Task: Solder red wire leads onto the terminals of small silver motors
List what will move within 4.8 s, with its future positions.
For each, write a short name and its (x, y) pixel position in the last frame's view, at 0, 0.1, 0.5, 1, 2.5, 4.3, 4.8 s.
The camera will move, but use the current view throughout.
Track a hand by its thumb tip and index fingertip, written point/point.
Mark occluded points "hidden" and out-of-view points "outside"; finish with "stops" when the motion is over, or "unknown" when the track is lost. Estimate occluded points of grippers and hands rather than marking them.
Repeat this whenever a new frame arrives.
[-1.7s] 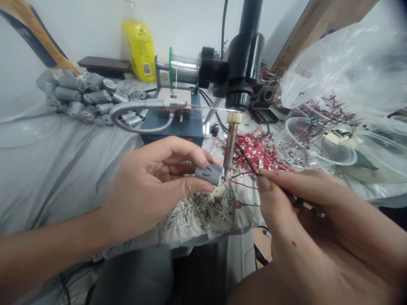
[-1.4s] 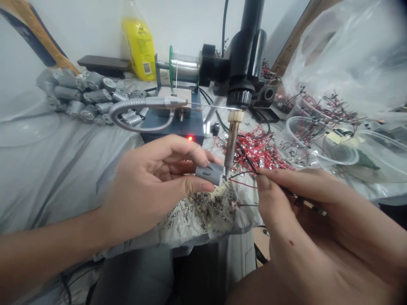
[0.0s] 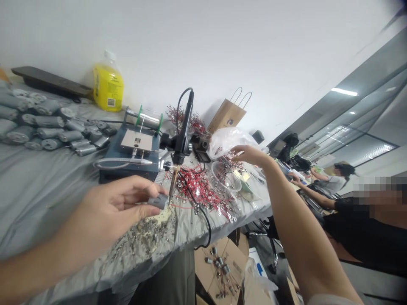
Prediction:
black and red wire lead with small circuit board: hidden hidden hidden (226, 176) (237, 164) hidden (232, 223)
right hand: (230, 159)/(230, 154) (232, 163)/(229, 153) (228, 177)/(234, 177) (223, 181)/(225, 179) (238, 164)/(238, 167) unknown

